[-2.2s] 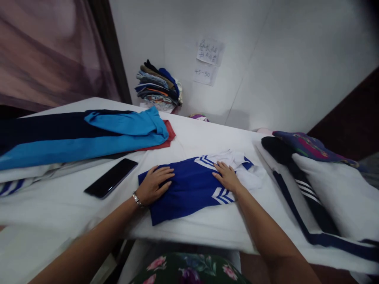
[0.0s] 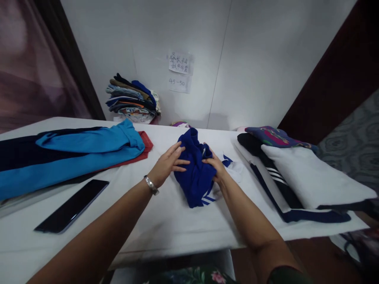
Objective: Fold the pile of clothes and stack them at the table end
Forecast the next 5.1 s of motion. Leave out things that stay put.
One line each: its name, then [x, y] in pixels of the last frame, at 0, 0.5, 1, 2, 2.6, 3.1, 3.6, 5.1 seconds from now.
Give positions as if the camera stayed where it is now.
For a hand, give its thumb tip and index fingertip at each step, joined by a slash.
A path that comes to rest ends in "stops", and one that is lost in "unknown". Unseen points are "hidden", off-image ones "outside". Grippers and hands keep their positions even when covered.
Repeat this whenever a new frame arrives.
royal blue and white striped jacket: [198, 170] [209, 169] [214, 169] [214, 170] [210, 176] [200, 184] stops
left hand: [182, 149]/[182, 143] [204, 175]/[201, 161] [210, 167]/[208, 162] [192, 151]/[189, 154] [194, 156]/[191, 154] [182, 162]/[179, 157] [195, 186]/[194, 179] [198, 186]/[196, 178]
right hand: [203, 161]/[203, 143] [224, 158]/[222, 151] unknown

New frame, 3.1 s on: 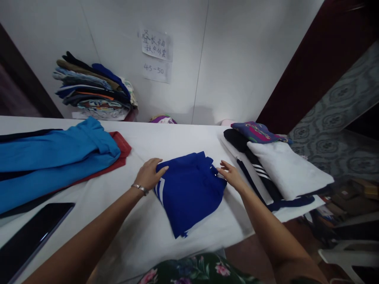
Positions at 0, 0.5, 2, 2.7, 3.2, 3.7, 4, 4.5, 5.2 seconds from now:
royal blue and white striped jacket: [189, 189] [190, 190] [188, 191] [189, 190] [189, 190] [185, 190] [185, 184] [207, 177] [312, 152]
left hand: [168, 168]/[165, 162] [184, 193]/[182, 184] [188, 193]/[185, 183] [161, 170]/[155, 168] [165, 188]/[162, 189] [167, 184]/[166, 183] [168, 186]/[162, 177] [184, 168]/[181, 160] [281, 141]/[277, 140]
right hand: [216, 169]/[219, 161] [202, 163]/[204, 163] [197, 180]/[197, 167] [195, 168]/[196, 159] [213, 171]/[214, 168] [206, 169]/[205, 175] [205, 169]/[205, 167] [235, 153]/[232, 147] [324, 141]/[321, 138]

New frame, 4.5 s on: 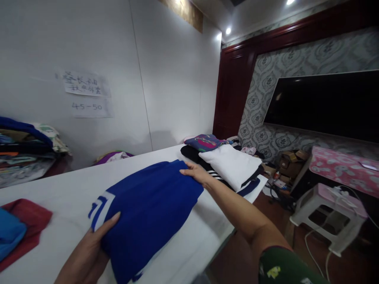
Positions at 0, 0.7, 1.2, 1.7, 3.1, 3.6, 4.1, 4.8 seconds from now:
royal blue and white striped jacket: [149, 209] [235, 148] [235, 154] [237, 154] [214, 159] hidden hidden hidden
left hand: [124, 211]/[123, 202] [218, 147]/[216, 146] [225, 152]/[217, 150] [225, 177]/[216, 166] outside outside outside unknown
right hand: [180, 171]/[178, 166] [244, 137]/[243, 135] [230, 142]/[231, 137] [217, 145]/[215, 145] [194, 205]/[189, 198] [148, 249]/[144, 240] stops

